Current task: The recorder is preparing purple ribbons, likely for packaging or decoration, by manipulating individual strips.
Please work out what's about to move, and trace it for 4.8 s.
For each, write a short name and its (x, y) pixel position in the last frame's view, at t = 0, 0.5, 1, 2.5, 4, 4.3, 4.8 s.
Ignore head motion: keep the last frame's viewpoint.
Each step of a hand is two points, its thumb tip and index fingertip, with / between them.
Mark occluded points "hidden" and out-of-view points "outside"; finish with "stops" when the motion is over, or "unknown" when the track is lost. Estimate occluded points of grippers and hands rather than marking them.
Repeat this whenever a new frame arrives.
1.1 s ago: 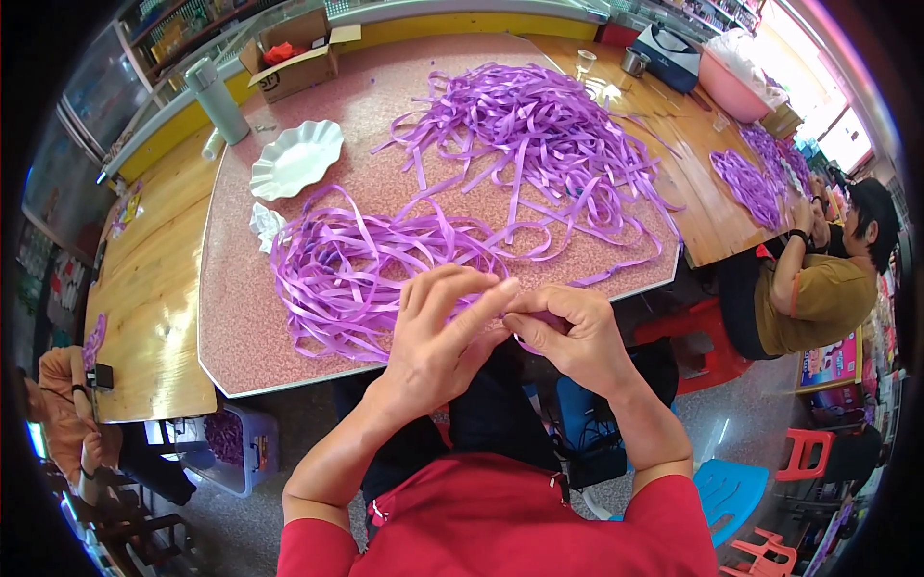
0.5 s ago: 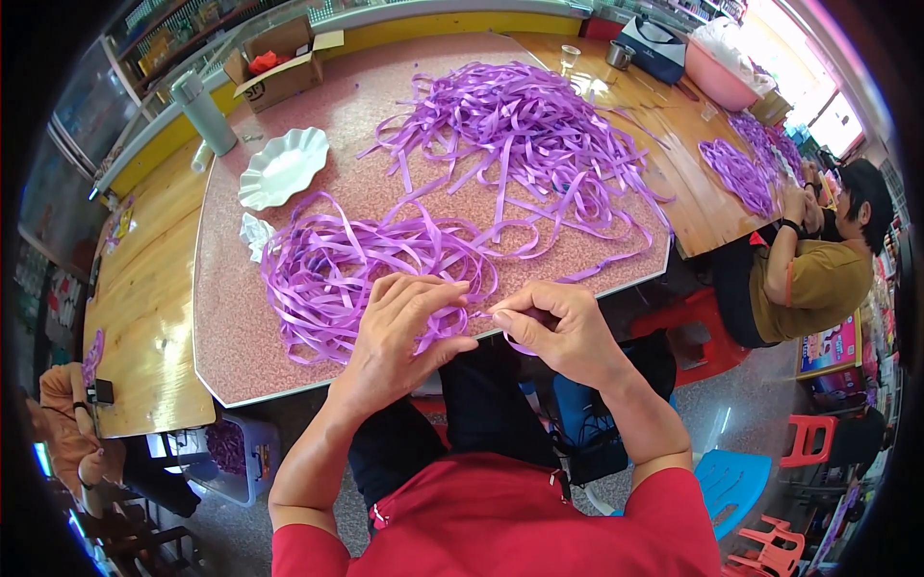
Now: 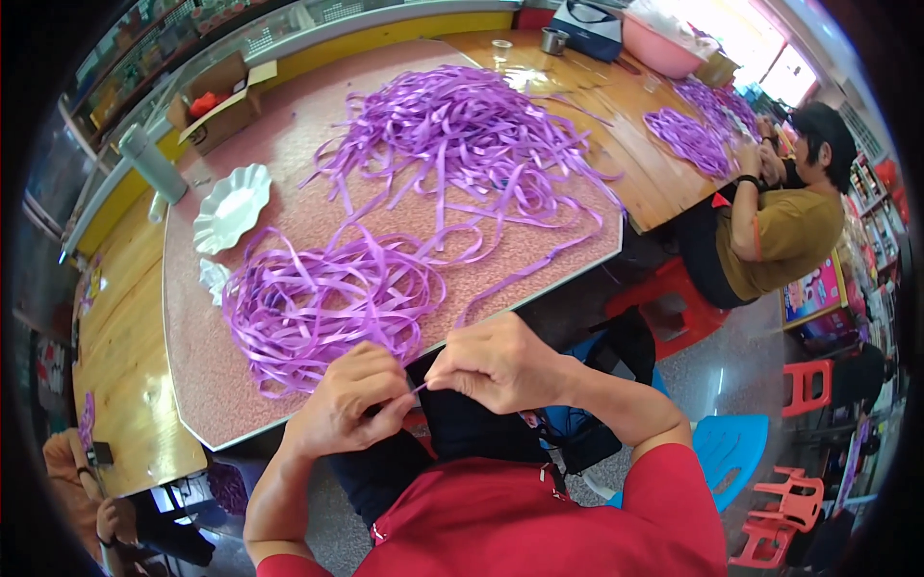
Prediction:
single purple ribbon strip: (498, 286) (472, 318) (535, 346) (408, 299) (449, 297) (451, 306) (473, 408)
left hand: (408, 404)/(397, 401) (372, 411)/(356, 418) (466, 400)/(478, 354) (177, 352)/(165, 338) (250, 307)/(277, 269) (249, 316)/(271, 282) (441, 372)/(467, 364)
right hand: (436, 381)/(441, 375) (547, 258)/(542, 244) (504, 356)/(497, 347) (578, 261)/(577, 266) (687, 286)/(681, 271) (694, 290)/(689, 278) (481, 365)/(463, 353)

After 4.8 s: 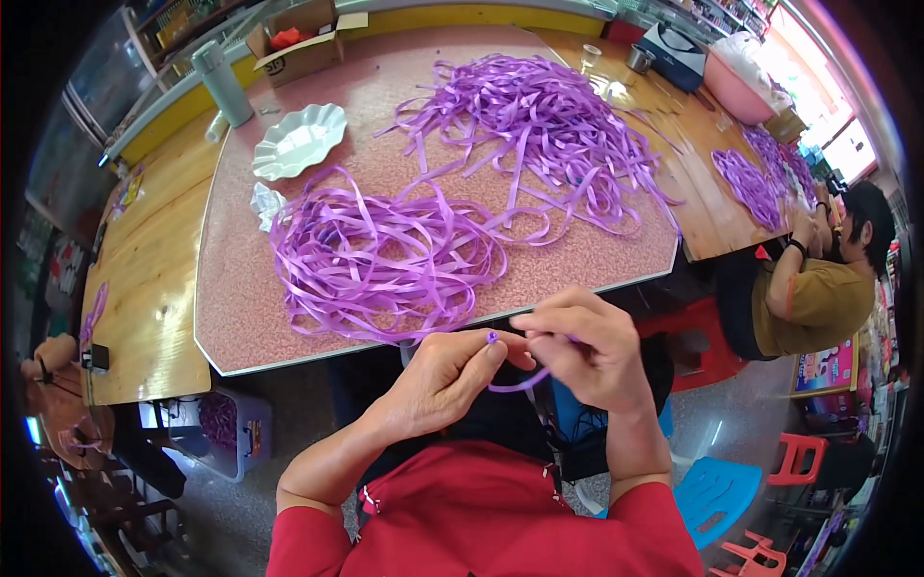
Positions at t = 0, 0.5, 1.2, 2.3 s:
single purple ribbon strip: (520, 385) (531, 361) (519, 353) (511, 361)
left hand: (497, 342)/(520, 342) (507, 336)/(516, 326) (499, 337)/(500, 323) (500, 347)/(496, 342)
right hand: (538, 343)/(527, 328) (514, 332)/(510, 319) (526, 332)/(517, 310) (517, 347)/(515, 337)

